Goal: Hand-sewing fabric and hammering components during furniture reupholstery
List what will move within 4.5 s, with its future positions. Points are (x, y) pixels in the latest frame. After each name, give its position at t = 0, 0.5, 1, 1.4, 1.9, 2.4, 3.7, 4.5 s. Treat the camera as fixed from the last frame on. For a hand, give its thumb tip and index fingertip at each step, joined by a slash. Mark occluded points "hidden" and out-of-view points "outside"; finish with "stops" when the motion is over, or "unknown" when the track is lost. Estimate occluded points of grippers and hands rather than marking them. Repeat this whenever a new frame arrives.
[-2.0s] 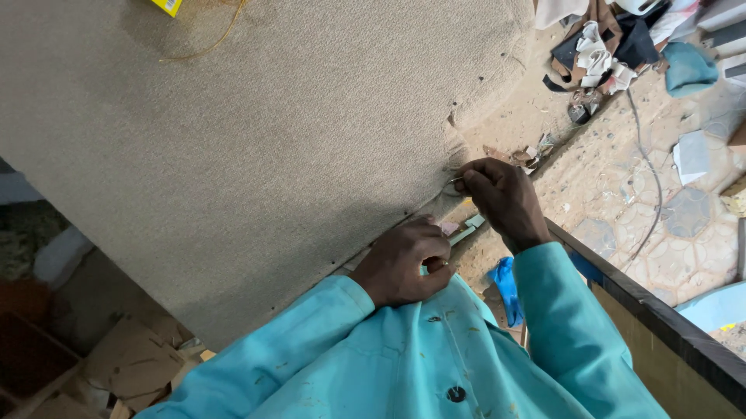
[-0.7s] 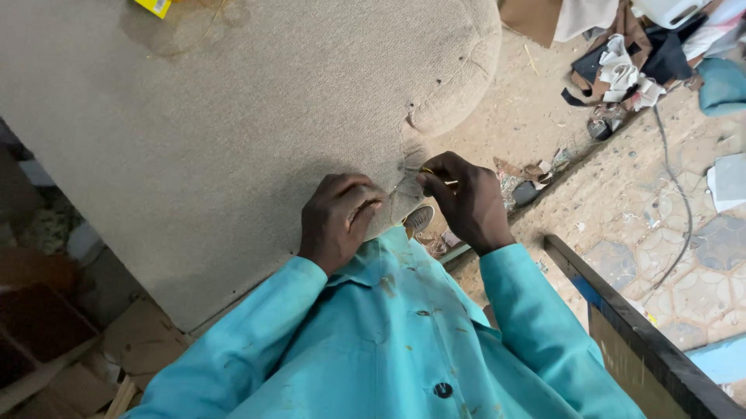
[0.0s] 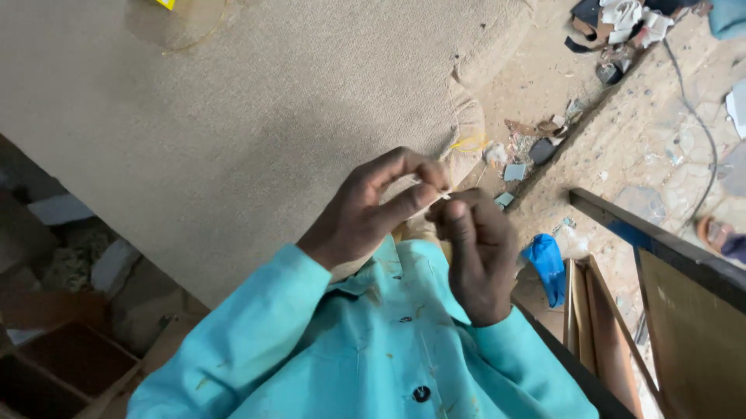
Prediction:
curved sewing needle: (444, 196) (634, 291) (448, 153) (444, 153) (452, 155) (473, 150) (470, 146) (457, 149)
yellow sewing thread: (464, 147) (491, 218) (424, 194) (428, 196) (447, 214) hidden hidden (450, 181)
left hand: (437, 197)/(442, 183) (418, 161)/(383, 176) (404, 233)/(374, 250) (407, 264)/(379, 276) (442, 257)/(415, 255) (455, 241)/(442, 240) (453, 239)/(442, 240) (431, 191)/(435, 173)
right hand: (453, 203)/(432, 211) (656, 284)/(636, 274) (456, 155)/(455, 160) (442, 152)/(440, 155) (455, 167)/(457, 166) (489, 143)/(486, 142) (473, 137)/(483, 136) (459, 151)/(470, 149)

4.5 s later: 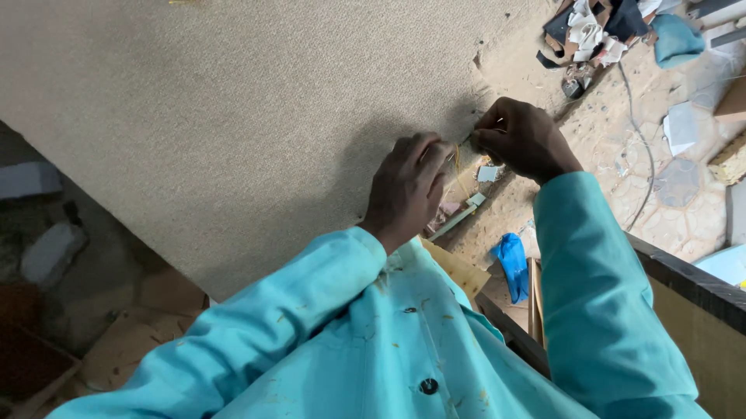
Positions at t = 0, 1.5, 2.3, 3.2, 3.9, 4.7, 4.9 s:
curved sewing needle: (469, 137) (511, 156) (483, 147) (473, 142) (457, 150) (449, 156) (434, 165)
yellow sewing thread: (459, 169) hidden (408, 197) (414, 202) (435, 175) (437, 176) (448, 181)
left hand: (448, 175)/(455, 157) (502, 177)/(494, 172) (361, 213)/(329, 217) (384, 236)/(372, 240) (434, 171)/(438, 153) (432, 173)/(436, 161) (427, 167)/(427, 168)
right hand: (471, 140)/(480, 139) (522, 158)/(510, 159) (506, 153)/(505, 148) (484, 138)/(481, 139) (467, 145)/(473, 140) (457, 153)/(464, 149) (467, 144)/(466, 124)

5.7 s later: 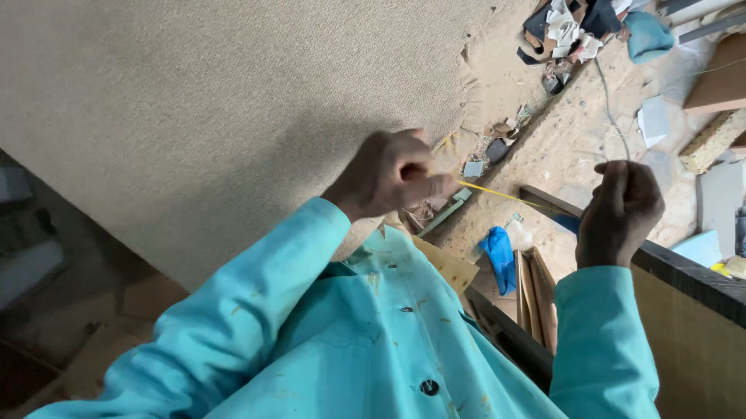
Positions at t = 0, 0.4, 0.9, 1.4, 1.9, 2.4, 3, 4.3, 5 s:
curved sewing needle: (600, 158) (525, 178) (461, 143) (463, 137) (460, 139) (432, 161) (413, 172) hidden (445, 170)
yellow sewing thread: (495, 192) (428, 201) (427, 191) (440, 177) hidden hidden hidden (535, 164) (432, 202)
left hand: (456, 185)/(406, 186) (382, 175)/(358, 182) (410, 231)/(393, 231) (435, 225)/(428, 226) (433, 220)/(422, 226) (459, 237)/(455, 217) (419, 175)/(406, 173) (427, 134)/(407, 157) (441, 147)/(422, 178)
right hand: (619, 169)/(599, 175) (543, 179)/(535, 179) (471, 138)/(470, 137) (471, 138)/(469, 140) (463, 140)/(471, 137) (450, 150)/(454, 147) (436, 150)/(439, 141) outside (439, 173)/(445, 179)

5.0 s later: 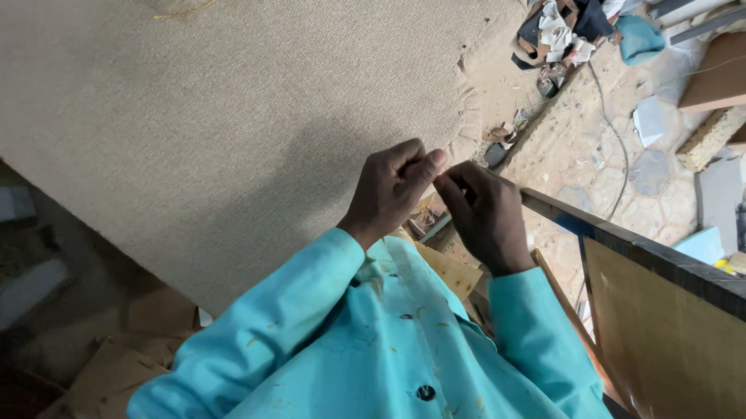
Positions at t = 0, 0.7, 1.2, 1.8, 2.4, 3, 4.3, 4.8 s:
curved sewing needle: (442, 173) (480, 167) (479, 183) (502, 136) (452, 82) (420, 82) hidden hidden
yellow sewing thread: (430, 205) (462, 192) (450, 202) (463, 197) (429, 167) hidden (430, 121) (430, 121)
left hand: (437, 152)/(420, 182) (436, 174)/(408, 196) (432, 192)/(400, 214) (439, 187)/(413, 207) (424, 166)/(409, 186) (425, 185)/(402, 193) (395, 199)/(382, 106) (394, 192)/(380, 105)
right hand: (436, 177)/(443, 183) (480, 166)/(505, 210) (472, 186)/(495, 226) (517, 148)/(508, 136) (462, 80)/(451, 85) (439, 62)/(428, 69) outside outside

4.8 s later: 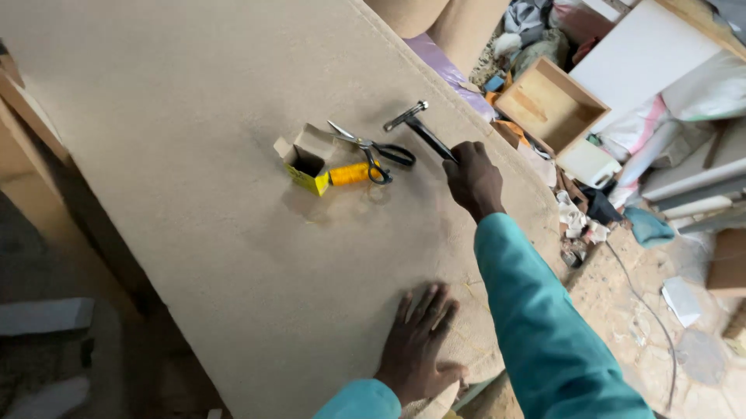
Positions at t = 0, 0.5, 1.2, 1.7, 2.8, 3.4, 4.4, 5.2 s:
black hammer: (432, 141) (603, 273) (528, 269) (547, 266) (573, 232) (683, 286) (628, 231) (549, 201)
left hand: (461, 369)/(456, 298) (483, 370)/(459, 304) (481, 381)/(459, 307) (483, 368)/(459, 296) (492, 376)/(480, 299) (491, 378)/(478, 301) (495, 375)/(482, 297) (494, 373)/(482, 296)
right hand: (444, 159)/(451, 155) (612, 280)/(551, 291) (540, 270)/(507, 298) (544, 282)/(504, 303) (579, 242)/(540, 250) (673, 310)/(627, 330) (621, 245)/(574, 247) (561, 215)/(534, 240)

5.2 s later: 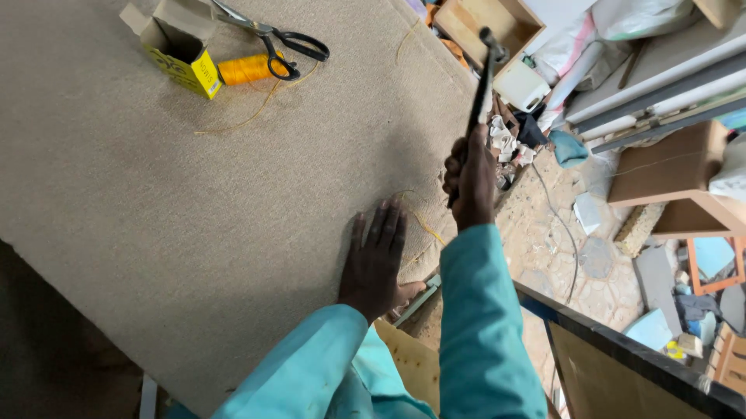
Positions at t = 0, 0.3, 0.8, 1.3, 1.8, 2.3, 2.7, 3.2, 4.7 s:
black hammer: (478, 107) (563, 119) (517, 69) (556, 64) (543, 57) (525, 74) (491, 221) (351, 204) (315, 203)
curved sewing needle: (410, 191) (410, 191) (410, 191) (410, 191) (410, 191) (410, 191) (410, 191) (410, 191) (441, 272)
yellow sewing thread: (429, 229) (429, 229) (429, 229) (429, 229) (429, 229) (429, 229) (429, 229) (429, 229) (411, 259)
left hand: (424, 293)/(410, 216) (424, 292)/(410, 215) (422, 290)/(407, 214) (424, 289)/(408, 213) (425, 292)/(410, 214) (430, 296)/(414, 221) (419, 292)/(403, 220) (357, 332)/(336, 269) (383, 310)/(383, 284)
right hand: (490, 125)/(463, 154) (561, 128)/(521, 142) (521, 83)/(493, 101) (550, 75)/(520, 90) (535, 73)/(508, 89) (526, 86)/(499, 108) (469, 235)/(469, 239) (342, 247)/(360, 223) (456, 271)/(457, 266)

